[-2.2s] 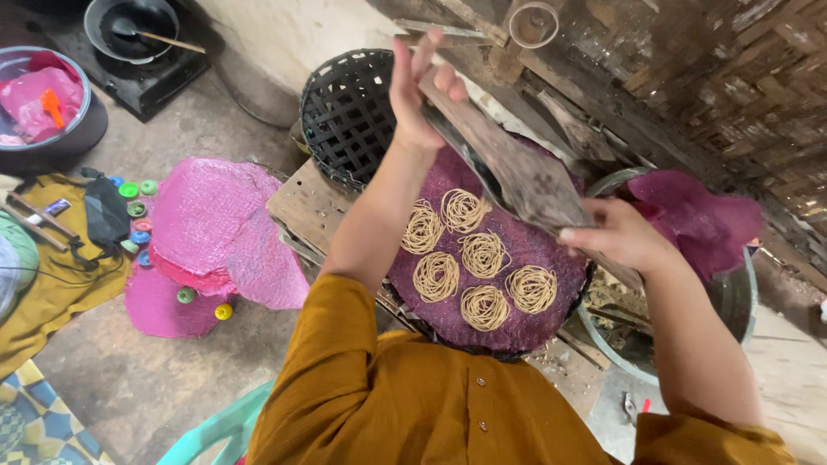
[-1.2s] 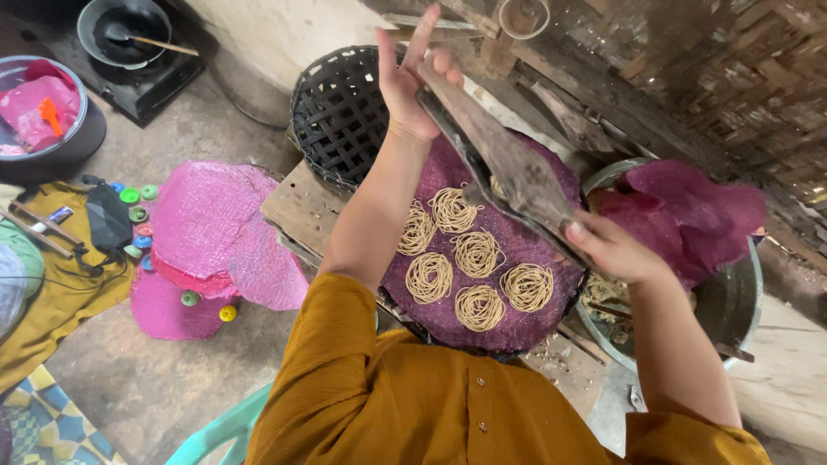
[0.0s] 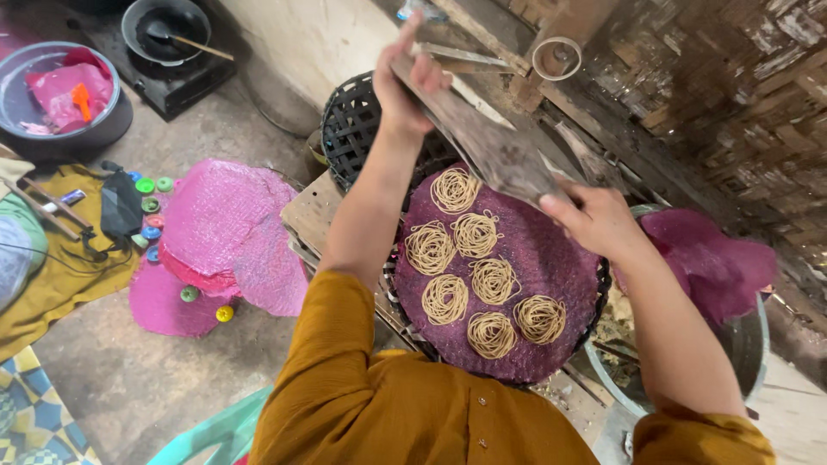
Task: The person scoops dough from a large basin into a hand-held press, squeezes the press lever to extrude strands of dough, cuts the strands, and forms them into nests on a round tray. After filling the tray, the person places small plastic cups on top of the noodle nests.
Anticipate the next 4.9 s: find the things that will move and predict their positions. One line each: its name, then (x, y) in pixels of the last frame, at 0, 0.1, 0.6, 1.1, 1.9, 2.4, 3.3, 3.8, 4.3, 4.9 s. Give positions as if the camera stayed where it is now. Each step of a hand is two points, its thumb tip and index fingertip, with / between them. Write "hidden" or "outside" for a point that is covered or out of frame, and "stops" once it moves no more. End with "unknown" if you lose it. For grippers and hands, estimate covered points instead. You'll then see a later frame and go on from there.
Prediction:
dark press half with dough barrel: (468, 160) (452, 152) (463, 187) (518, 230) (636, 323) (611, 296) (561, 275) (531, 285) (536, 296) (545, 300)
wooden press plunger with white piston: (498, 155) (484, 146) (486, 181) (513, 179) (760, 360) (819, 408) (629, 346) (599, 346) (604, 357) (610, 360)
long wooden dough spatula: (620, 353) (620, 353) (620, 353) (620, 353) (620, 353) (622, 357) (624, 360) (645, 331) (595, 356) (571, 360)
left hand: (396, 31)/outside (382, 18)/outside (408, 64)/(434, 32) (406, 42)/(470, 31) (608, 318)/(610, 302) (601, 314)/(616, 294) (582, 315)/(601, 286) (555, 324)/(575, 282) (559, 339)/(582, 291) (565, 343)/(589, 306)
right hand: (543, 201)/(554, 185) (532, 197)/(541, 176) (527, 230)/(534, 207) (550, 234)/(556, 215) (691, 343)/(736, 322) outside (648, 368)/(646, 373) (627, 315)/(625, 318) (620, 367)/(613, 359) (585, 360)/(587, 369)

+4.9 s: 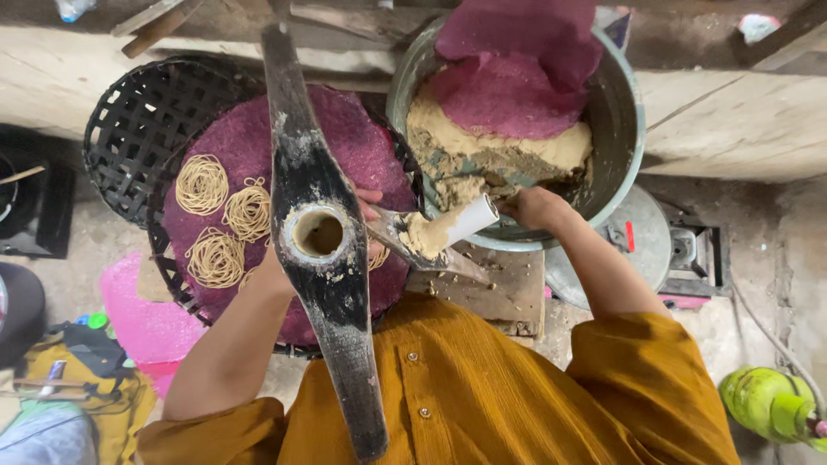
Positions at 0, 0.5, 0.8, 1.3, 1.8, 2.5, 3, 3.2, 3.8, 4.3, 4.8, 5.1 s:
dark press half with dough barrel: (318, 234) (319, 233) (299, 243) (310, 239) (303, 242) (405, 190) (467, 172) (468, 161) (463, 138) (457, 137) (474, 146) (453, 127)
wooden press plunger with white piston: (428, 239) (427, 239) (416, 242) (415, 240) (412, 242) (451, 238) (490, 218) (498, 216) (456, 214) (453, 209) (454, 218) (455, 201)
long wooden dough spatula: (509, 207) (512, 198) (492, 211) (522, 205) (490, 199) (596, 168) (615, 132) (596, 121) (609, 125) (655, 79) (600, 113) (644, 80)
left hand: (378, 254)/(366, 206) (379, 255)/(369, 209) (364, 253)/(347, 206) (365, 257)/(352, 202) (361, 255)/(347, 197) (425, 214)/(423, 185) (460, 179)/(450, 165) (466, 171)/(457, 159) (471, 148)/(456, 129) (457, 144)/(435, 129) (474, 164)/(457, 141) (455, 134)/(442, 113)
right hand: (501, 209)/(513, 212) (533, 207)/(525, 206) (490, 217)/(487, 217) (531, 210)/(530, 207) (494, 205)/(490, 203) (631, 195)/(615, 172) (646, 148)/(628, 111) (592, 148)/(567, 115) (613, 136)/(620, 107) (631, 103)/(657, 81) (528, 149)/(536, 122) (629, 96)/(643, 71)

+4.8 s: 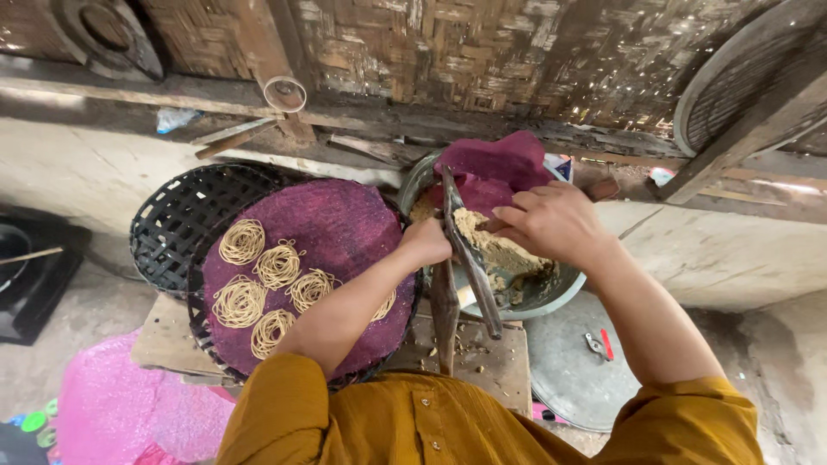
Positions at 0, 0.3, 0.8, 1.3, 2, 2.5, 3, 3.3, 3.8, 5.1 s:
dark press half with dough barrel: (461, 240) (446, 224) (460, 232) (449, 216) (453, 222) (354, 179) (384, 245) (384, 248) (131, 366) (372, 294)
wooden press plunger with white piston: (445, 300) (446, 283) (444, 288) (455, 274) (461, 277) (452, 265) (486, 228) (411, 243) (173, 347) (430, 249)
long wooden dough spatula: (549, 207) (573, 187) (538, 204) (527, 214) (534, 254) (531, 271) (526, 292) (523, 307) stops
left hand: (462, 253)/(448, 238) (447, 228)/(438, 214) (456, 232)/(442, 222) (451, 217)/(443, 202) (453, 216)/(448, 208) (396, 209)/(398, 181) (397, 267)/(397, 230) (392, 273)/(382, 259) (215, 326)/(220, 301) (306, 279)/(327, 165)
right hand: (502, 232)/(507, 213) (566, 196)/(572, 182) (519, 225)/(523, 208) (532, 227)/(542, 221) (515, 247)/(530, 242) (511, 273)/(479, 255) (469, 281)/(497, 193) (409, 305)/(425, 231) (429, 230)/(435, 228) (502, 346)/(427, 328)

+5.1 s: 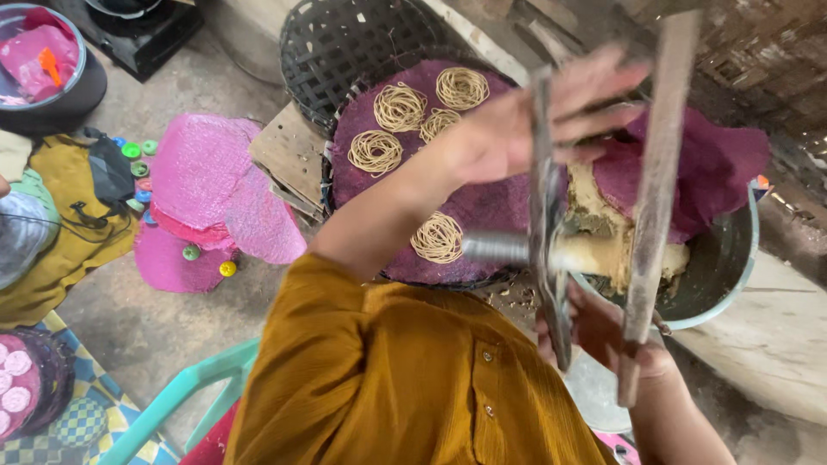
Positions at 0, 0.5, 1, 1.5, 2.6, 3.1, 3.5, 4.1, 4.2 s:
dark press half with dough barrel: (545, 232) (536, 220) (545, 217) (516, 198) (518, 170) (492, 130) (482, 126) (488, 149) (492, 150)
wooden press plunger with white piston: (650, 226) (596, 208) (597, 218) (573, 221) (560, 174) (544, 147) (533, 139) (528, 172) (530, 171)
left hand: (519, 189)/(613, 68) (518, 30)/(576, 38) (492, 30)/(535, 66) (461, 16)/(502, 59) outside/(518, 3) outside outside outside outside
right hand: (650, 357)/(546, 284) (635, 297)/(564, 260) (629, 316)/(593, 289) (612, 326)/(585, 291) (598, 250)/(568, 242) (580, 227)/(570, 218) (568, 222)/(569, 204) (557, 243)/(560, 227) (563, 240)/(561, 231)

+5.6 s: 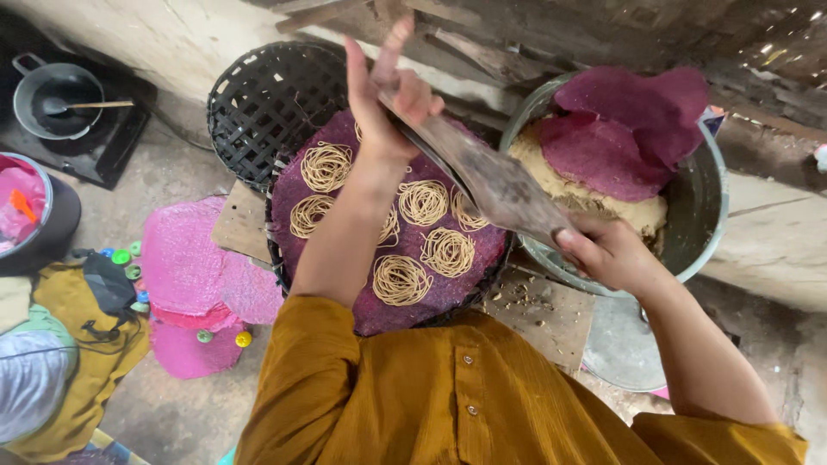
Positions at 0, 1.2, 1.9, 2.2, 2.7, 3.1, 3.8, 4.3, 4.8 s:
dark press half with dough barrel: (452, 174) (563, 120) (612, 193) (583, 181) (491, 127) (451, 191) (449, 208) (477, 200) (568, 210)
wooden press plunger with white piston: (501, 185) (601, 120) (750, 306) (825, 257) (601, 208) (541, 254) (538, 257) (534, 258) (573, 260)
long wooden dough spatula: hidden hidden (629, 269) (629, 269) (598, 249) (627, 241) (543, 258) (645, 259) (746, 225)
left hand: (344, 47)/(409, 26) (554, 137)/(555, 108) (569, 207)/(575, 194) (585, 217)/(619, 173) (537, 166)/(545, 131) (492, 227)/(503, 180) (484, 242)/(497, 211) (496, 241)/(509, 198) (565, 215)/(566, 195)
right hand: (563, 234)/(561, 231) (615, 186)/(586, 193) (801, 237)/(821, 198) outside (591, 254)/(589, 244) (634, 246)/(631, 249) (555, 271)/(535, 259) (660, 284)/(638, 257) (767, 244)/(729, 215)

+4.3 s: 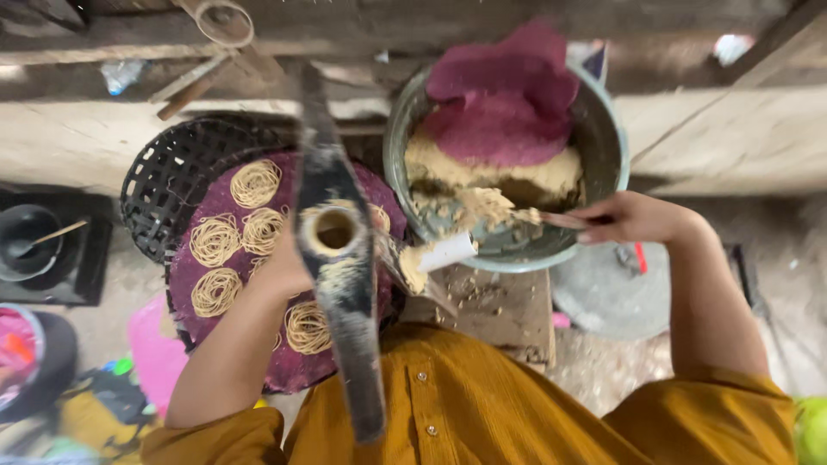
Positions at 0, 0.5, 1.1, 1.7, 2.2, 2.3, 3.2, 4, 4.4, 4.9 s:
dark press half with dough barrel: (333, 232) (456, 200) (431, 166) (460, 176) (462, 159) (448, 152) (442, 146) (314, 113) (325, 90) (367, 106)
wooden press plunger with white piston: (413, 267) (479, 248) (462, 228) (455, 243) (501, 202) (496, 199) (486, 217) (438, 209) (457, 157) (477, 106)
long wooden dough spatula: (558, 220) (587, 172) (578, 111) (561, 136) (517, 150) (532, 167) (546, 181) (532, 185) (552, 193) (534, 177)
left hand: (368, 265)/(368, 218) (454, 208)/(452, 186) (437, 172)/(430, 156) (464, 186)/(449, 177) (455, 155)/(447, 140) (454, 153)/(446, 128) (457, 153)/(452, 137) (366, 121)/(376, 93) (344, 75)/(359, 59) (349, 85)/(369, 58)
right hand: (580, 240)/(554, 219) (623, 181)/(585, 162) (582, 119)/(567, 107) (535, 163)/(524, 144) (542, 164)/(557, 141) (549, 174)/(559, 154) (552, 188)/(562, 171) (536, 196)/(549, 180) (557, 204)/(576, 191) (541, 196)/(558, 188)

